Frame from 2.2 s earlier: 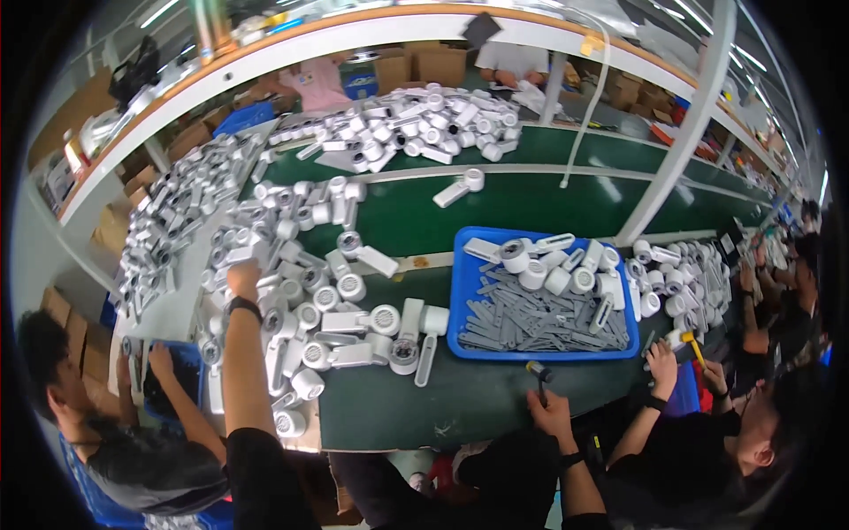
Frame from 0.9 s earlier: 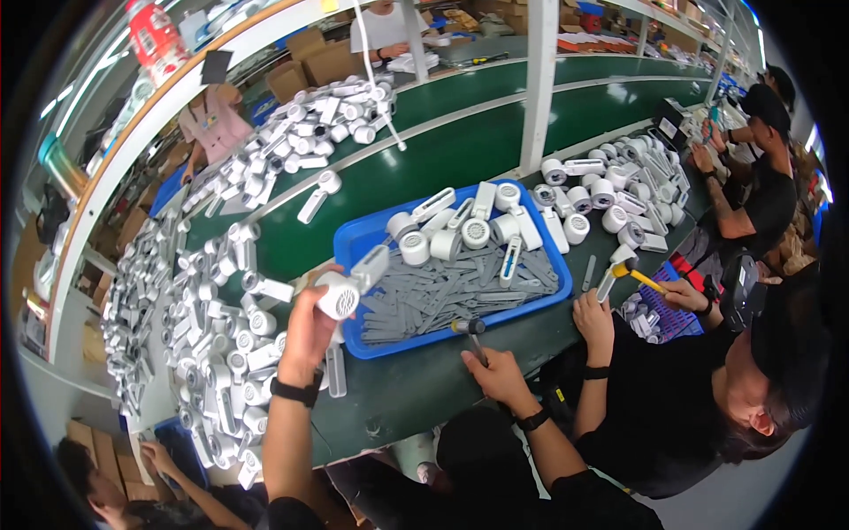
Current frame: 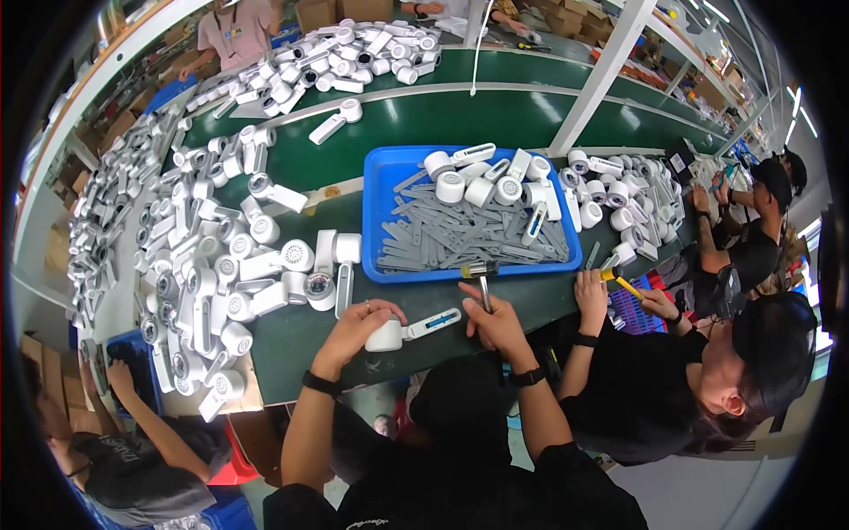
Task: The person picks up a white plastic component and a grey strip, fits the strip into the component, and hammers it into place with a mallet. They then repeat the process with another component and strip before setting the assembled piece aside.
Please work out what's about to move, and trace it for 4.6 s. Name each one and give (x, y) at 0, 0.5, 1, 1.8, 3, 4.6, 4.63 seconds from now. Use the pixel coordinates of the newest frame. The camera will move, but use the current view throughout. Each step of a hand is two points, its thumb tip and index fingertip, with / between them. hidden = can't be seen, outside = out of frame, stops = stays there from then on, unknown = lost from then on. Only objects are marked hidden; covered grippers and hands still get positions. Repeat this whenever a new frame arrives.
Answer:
mallet with yellow and black head: (484, 291) (490, 302) (492, 316) (472, 308) (489, 309) (467, 312) (467, 314)
white handheld fan body: (409, 331) (419, 321) (420, 317) (399, 322) (398, 325) (410, 321) (411, 321)
grey plastic strip: hidden hidden hidden hidden (402, 207) (423, 319) (424, 320)
left hand: (387, 309)/(399, 315) (406, 350)/(404, 311) (395, 345)/(405, 337) (400, 335)/(387, 300) (396, 198)/(396, 197) (411, 331)/(404, 312) (411, 331)/(404, 312)
right hand: (466, 303)/(460, 292) (463, 320)/(457, 303) (463, 328)/(461, 304) (461, 318)/(458, 298) (476, 312)/(467, 308) (453, 321)/(444, 313) (453, 322)/(444, 313)

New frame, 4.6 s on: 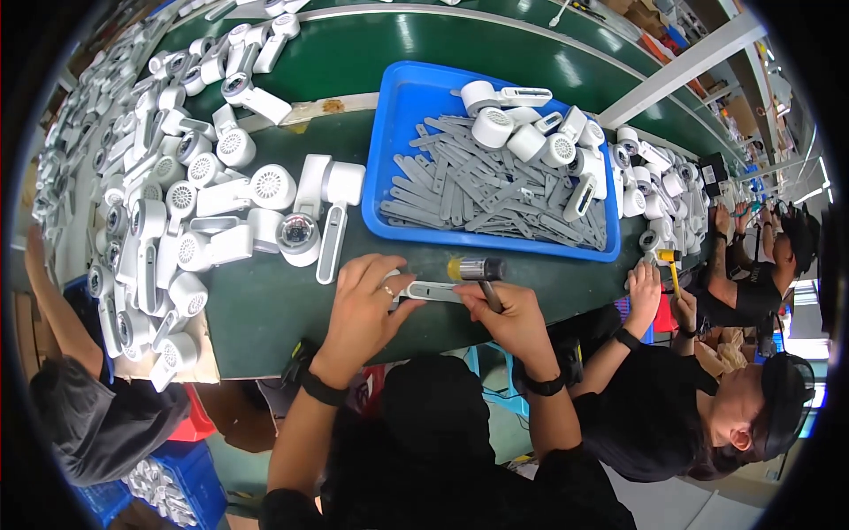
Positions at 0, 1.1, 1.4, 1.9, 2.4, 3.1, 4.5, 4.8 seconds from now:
mallet with yellow and black head: (488, 293) (489, 273) (487, 277) (484, 275) (506, 318) (509, 325) (419, 321) (421, 318)
grey plastic strip: (434, 291) (440, 292) (438, 292) (444, 291) (451, 292) (456, 289) (387, 307) (383, 308)
left hand: (414, 304)/(410, 279) (413, 303)/(416, 285) (413, 301)/(414, 284) (426, 304)/(446, 292) (427, 305)/(446, 292) (425, 302)/(448, 289) (391, 313)/(383, 303) (389, 312)/(380, 304)
right hand: (469, 299)/(459, 286) (470, 285)/(463, 283) (465, 284)/(456, 285) (464, 284)/(455, 287) (514, 328)/(488, 322) (502, 337)/(488, 313) (433, 344)/(422, 343) (428, 333)/(422, 339)

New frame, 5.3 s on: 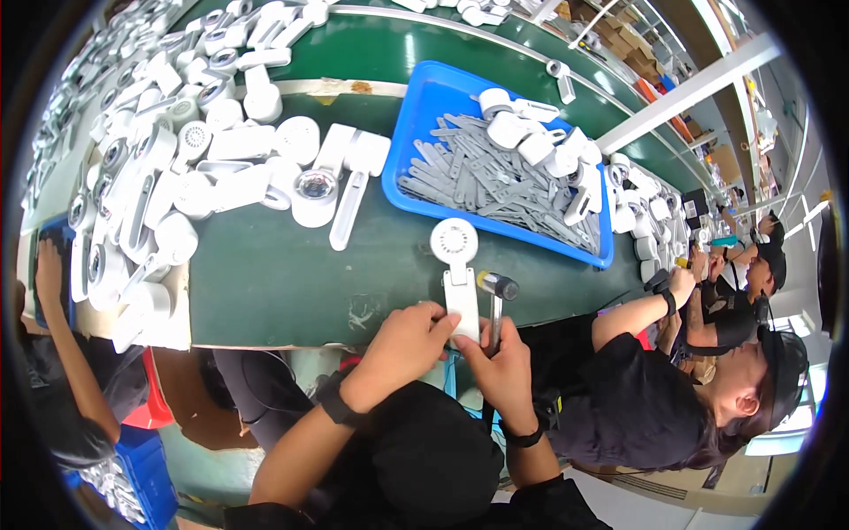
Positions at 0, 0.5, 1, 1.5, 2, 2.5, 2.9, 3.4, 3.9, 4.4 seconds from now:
mallet with yellow and black head: (496, 314) (547, 269) (533, 272) (531, 269) (538, 262) (530, 260) (526, 283) (502, 268) (496, 262) (492, 270)
white handheld fan body: (458, 276) (439, 265) (439, 265) (439, 265) (439, 265) (439, 265) (439, 265) (433, 266) (435, 264) (443, 268)
grey plastic strip: hidden hidden hidden hidden hidden (447, 169) (480, 287) (455, 274) (455, 273) (456, 281)
left hand: (457, 319)/(444, 327) (428, 209)/(422, 189) (463, 166)/(467, 154) (452, 176)/(437, 168) (436, 180)/(433, 172) (436, 172)/(432, 168) (470, 277)/(471, 272) (429, 280)/(435, 247) (432, 278)/(439, 257) (424, 285)/(433, 261)
right hand: (461, 338)/(489, 346) (511, 280)/(530, 290) (506, 279)/(523, 292) (504, 276)/(521, 290) (513, 267)/(512, 264) (510, 265)/(503, 259) (505, 292)/(497, 282) (482, 280)/(478, 272) stops

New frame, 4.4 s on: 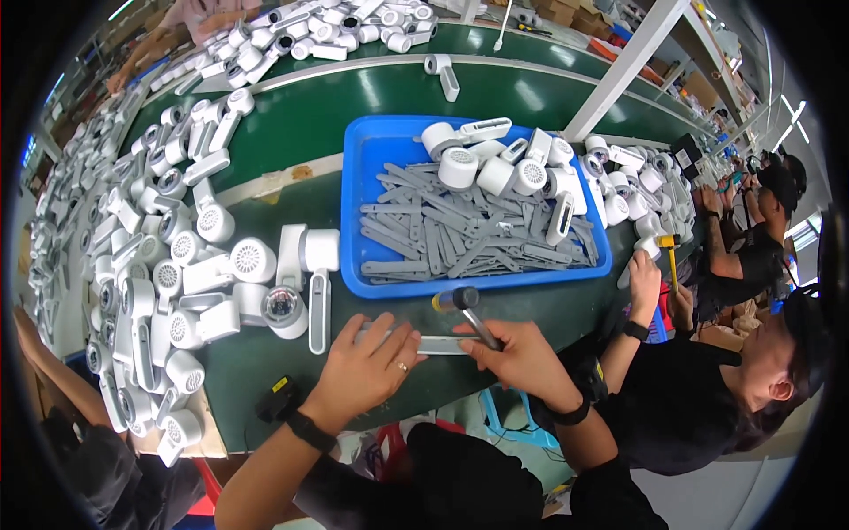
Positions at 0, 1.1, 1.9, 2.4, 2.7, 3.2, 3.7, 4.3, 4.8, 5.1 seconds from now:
mallet with yellow and black head: (476, 325) (484, 310) (492, 305) (530, 348) (520, 346) (511, 301) (521, 296) (536, 291) (543, 305) (485, 337)
white handheld fan body: (422, 343) (419, 339) (432, 335) (430, 334) (430, 335) (413, 362) (397, 347) (438, 332) (445, 326) (447, 325)
grey plastic strip: (442, 346) (436, 339) (452, 334) (453, 333) (453, 333) (416, 353) (377, 372) (421, 337) (424, 332) (428, 330)
left hand: (413, 356)/(413, 335) (409, 353)/(407, 332) (429, 350)/(444, 333) (430, 349)/(446, 332) (430, 349)/(446, 332) (423, 405)/(434, 393) (378, 396)/(362, 364) (404, 361)/(411, 337) (410, 351)/(419, 334) (410, 350)/(418, 332)
right hand: (464, 343)/(458, 333) (467, 325)/(456, 329) (490, 320)/(469, 326) (534, 359)/(499, 383) (517, 362)/(495, 385) (518, 311)/(497, 330) (527, 307)/(502, 324) (544, 298)/(513, 312) (548, 322)/(515, 337) (498, 344)/(477, 373)

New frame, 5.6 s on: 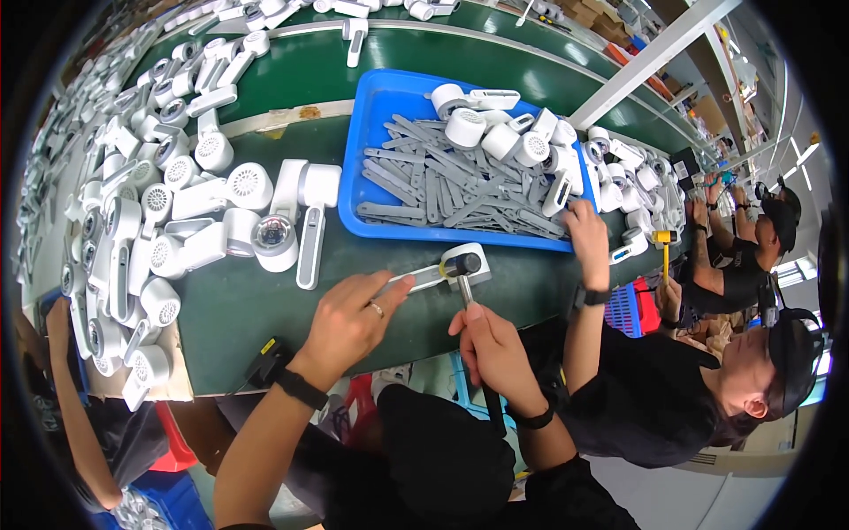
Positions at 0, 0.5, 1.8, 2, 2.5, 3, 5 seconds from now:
mallet with yellow and black head: (467, 293) (463, 296) (441, 299) (427, 299) (527, 267) (494, 258) (493, 269)
white handheld fan body: (435, 273) (438, 274) (433, 277) (433, 274) (440, 273) (351, 313) hidden
grey plastic strip: (417, 278) (417, 279) (397, 289) (395, 286) (412, 282) (312, 340) hidden
white handheld fan body: (472, 126) (472, 126) (472, 126) (472, 126) (472, 126) (472, 126) (426, 124)
left hand: (396, 299)/(408, 280) (395, 300)/(406, 280) (400, 301)/(373, 234) (401, 299)/(375, 231) (402, 299)/(393, 251) (316, 364)/(294, 331) (397, 119)/(369, 111)
right hand: (481, 304)/(459, 333) (486, 312)/(468, 335) (450, 314)/(448, 348) (440, 317)/(442, 341) (521, 286)/(503, 312) (477, 278)/(481, 297) (477, 281)/(480, 295)

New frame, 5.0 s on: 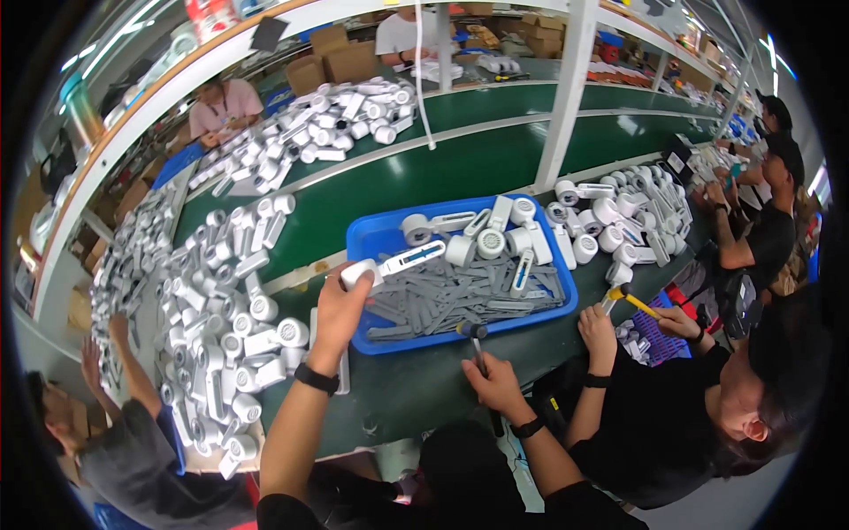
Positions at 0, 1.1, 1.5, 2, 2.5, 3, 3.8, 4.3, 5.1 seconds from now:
mallet with yellow and black head: (478, 351) (484, 342) (477, 355) (477, 356) (486, 343) (434, 337) (486, 339) (491, 338) (480, 352)
white handheld fan body: (386, 268) (386, 393) stops
grey plastic strip: hidden hidden hidden hidden (377, 300) (397, 383) (342, 389) (319, 356) hidden
grey plastic strip: hidden hidden hidden hidden (368, 316) (405, 387) (433, 365) hidden hidden
left hand: (365, 272)/(352, 264) (367, 343)/(362, 331) (382, 290)/(386, 282) (400, 293)/(383, 289) (381, 324)/(386, 316) (403, 395)/(408, 390) (358, 389)/(365, 377) (302, 333)/(335, 354) (409, 282)/(419, 276)
right hand: (464, 364)/(474, 372) (470, 356)/(479, 369) (463, 368)/(472, 377) (464, 367)/(474, 374) (474, 354)/(475, 366) (417, 359)/(412, 355) (461, 357)/(455, 358) (471, 353)/(461, 347) (470, 360)/(463, 357)

